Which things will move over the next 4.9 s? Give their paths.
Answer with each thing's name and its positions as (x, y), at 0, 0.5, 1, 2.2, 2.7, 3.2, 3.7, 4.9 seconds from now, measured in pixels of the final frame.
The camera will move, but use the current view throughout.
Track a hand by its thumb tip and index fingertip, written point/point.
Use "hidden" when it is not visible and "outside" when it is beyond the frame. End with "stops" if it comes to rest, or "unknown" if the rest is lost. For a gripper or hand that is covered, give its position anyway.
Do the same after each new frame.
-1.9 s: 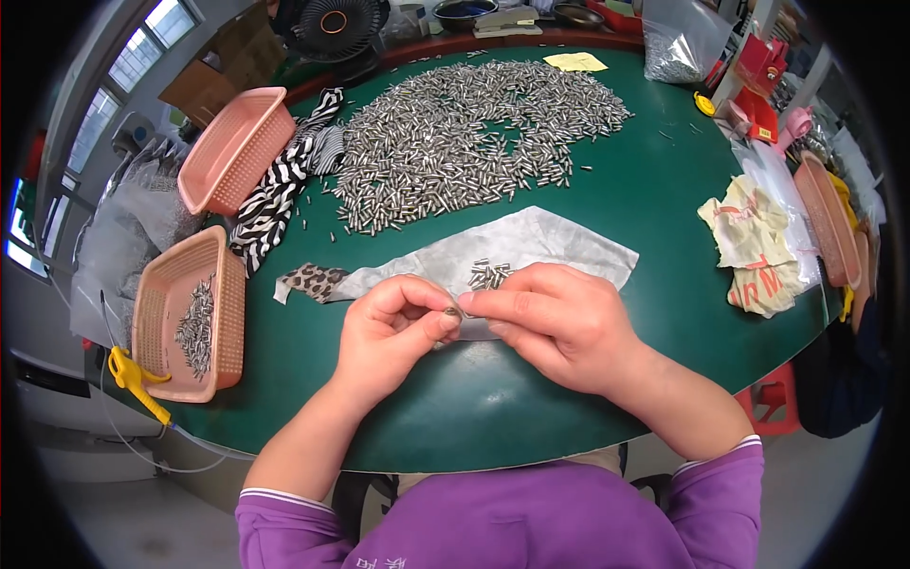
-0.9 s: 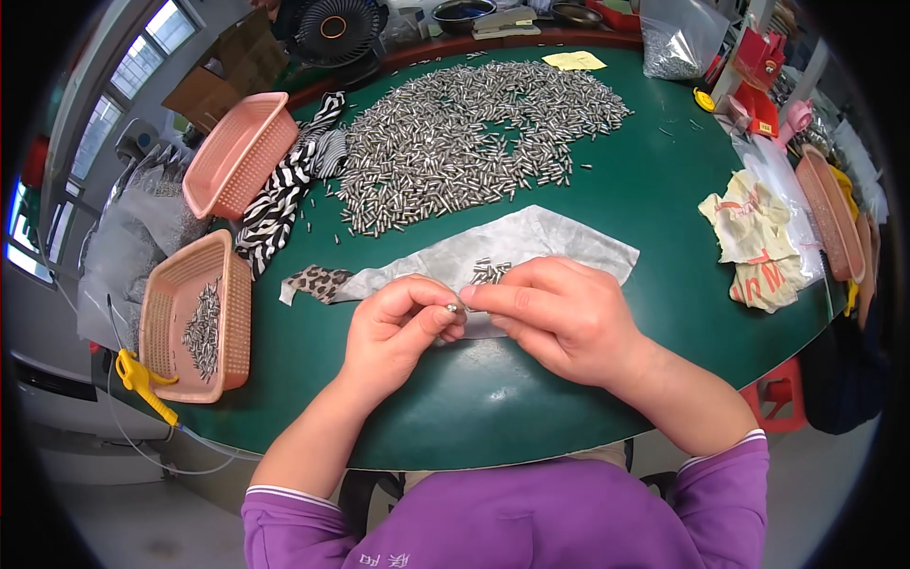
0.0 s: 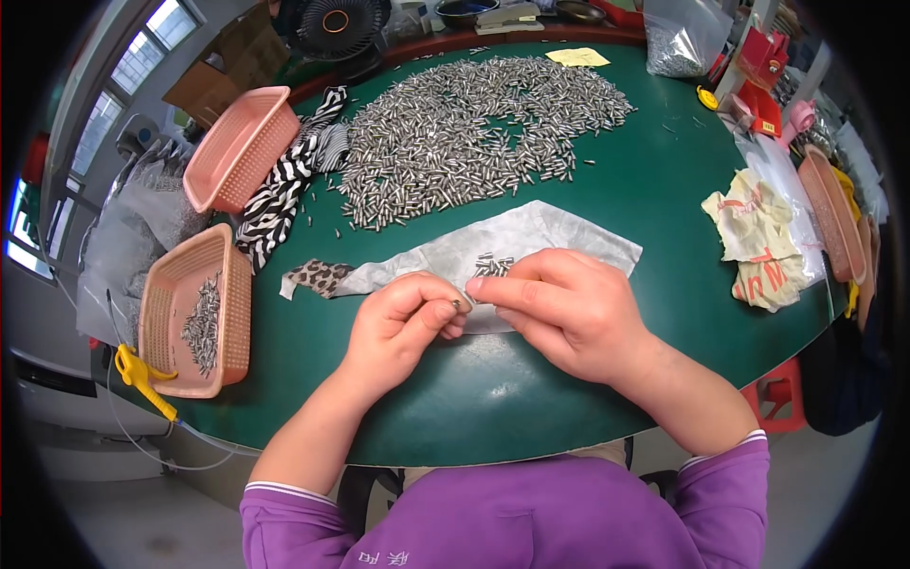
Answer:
yellow utility knife: (482, 322) (481, 323) (480, 323) (552, 266) (540, 273) (522, 333) (491, 325) (486, 327)
left hand: (451, 305)/(463, 311) (455, 308)/(463, 311) (450, 304)/(457, 305) (246, 252)/(252, 251) (281, 291)/(281, 278) (486, 337)/(487, 322) (469, 328)/(465, 313) (467, 325)/(464, 314)
right hand: (515, 306)/(481, 286) (502, 314)/(478, 294) (506, 319)/(476, 295) (541, 274)/(539, 259) (538, 290)/(537, 272) (510, 340)/(495, 315) (514, 322)/(486, 298) (513, 324)/(480, 306)

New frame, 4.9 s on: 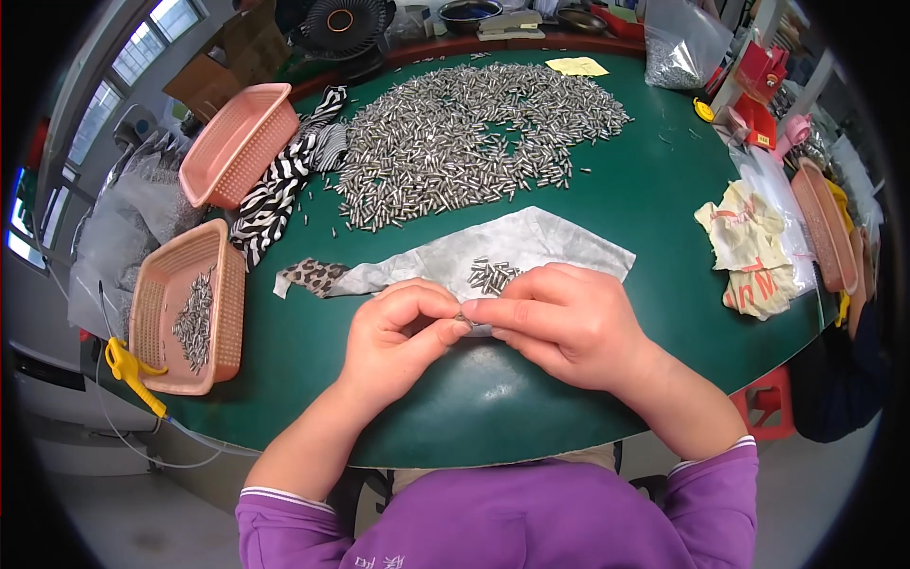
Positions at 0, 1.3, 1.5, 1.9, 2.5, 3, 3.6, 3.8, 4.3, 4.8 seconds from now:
yellow utility knife: (482, 330) (518, 300) (486, 325) (481, 329) (481, 327) (523, 283) (514, 302) (531, 280) (507, 346) (557, 234)
left hand: (462, 328)/(459, 316) (459, 318)/(469, 322) (458, 316)/(468, 322) (460, 318)/(466, 324) (456, 321)/(455, 313) (463, 332)/(464, 324) (464, 331)/(461, 322) (464, 334)/(466, 325) (458, 321)/(464, 314) (184, 272)/(200, 277)
right hand: (508, 327)/(477, 309) (510, 318)/(477, 299) (509, 318)/(479, 297) (508, 322)/(478, 302) (505, 323)/(476, 302) (514, 307)/(481, 285) (509, 320)/(476, 301) (514, 306)/(488, 277) (516, 333)/(472, 307) (544, 244)/(553, 235)

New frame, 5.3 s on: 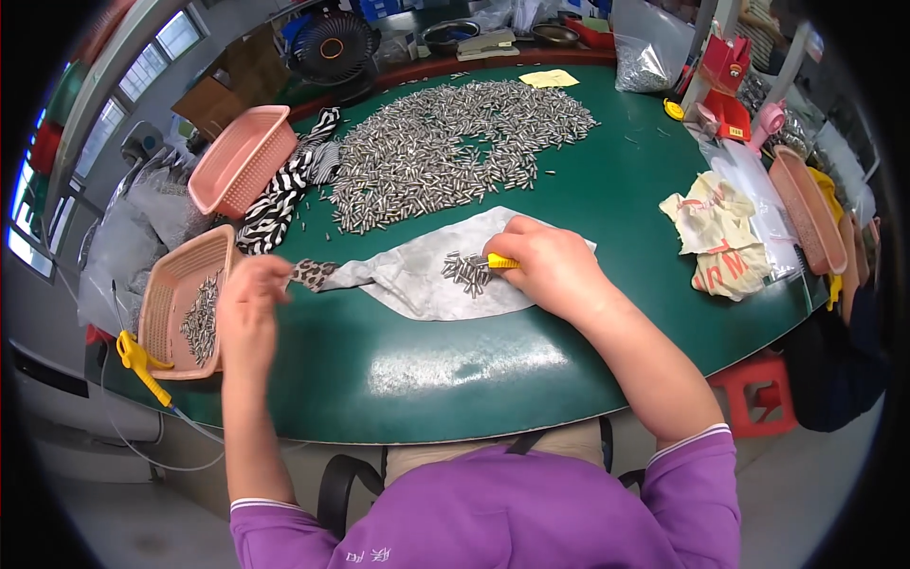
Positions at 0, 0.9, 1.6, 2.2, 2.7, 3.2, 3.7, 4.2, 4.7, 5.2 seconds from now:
yellow utility knife: (503, 262) (472, 323) (441, 310) (476, 277) (437, 312) (480, 275) (439, 311) (478, 282) (470, 286) (441, 310)
small metal cylinder: hidden (439, 322) (418, 300) (425, 305) (418, 300) (425, 302) stops
left hand: (262, 267)/(280, 283) (445, 331)/(449, 316) (418, 307)/(415, 294) (419, 312)/(417, 302) (417, 307)/(412, 297) (418, 307)/(423, 304) unknown
right hand: (505, 270)/(495, 257) (470, 324)/(451, 308) (466, 311)/(433, 289) (469, 303)/(433, 280) (460, 315)/(430, 290) (473, 299)/(436, 273) (464, 309)/(433, 287) stops

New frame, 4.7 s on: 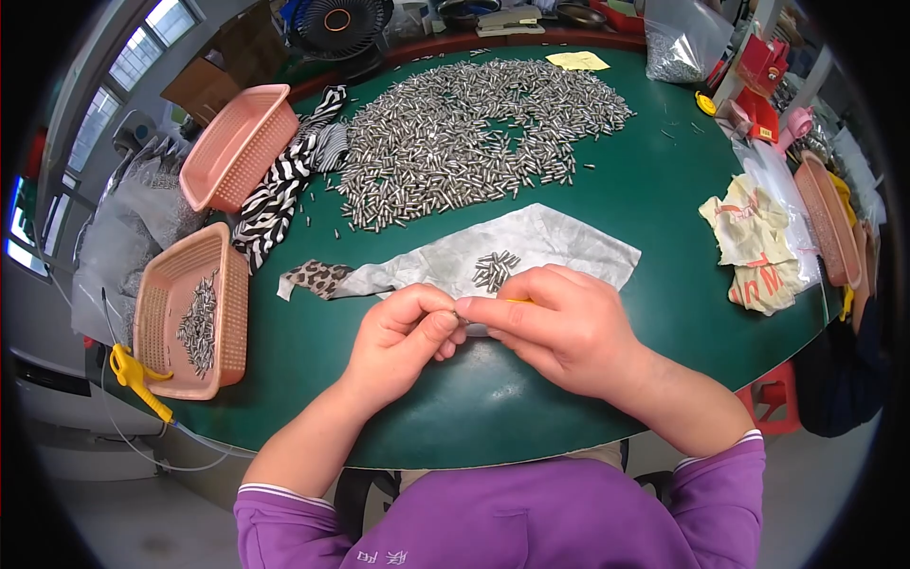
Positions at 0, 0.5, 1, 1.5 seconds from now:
yellow utility knife: (515, 302) (482, 329) (523, 298) (512, 357)

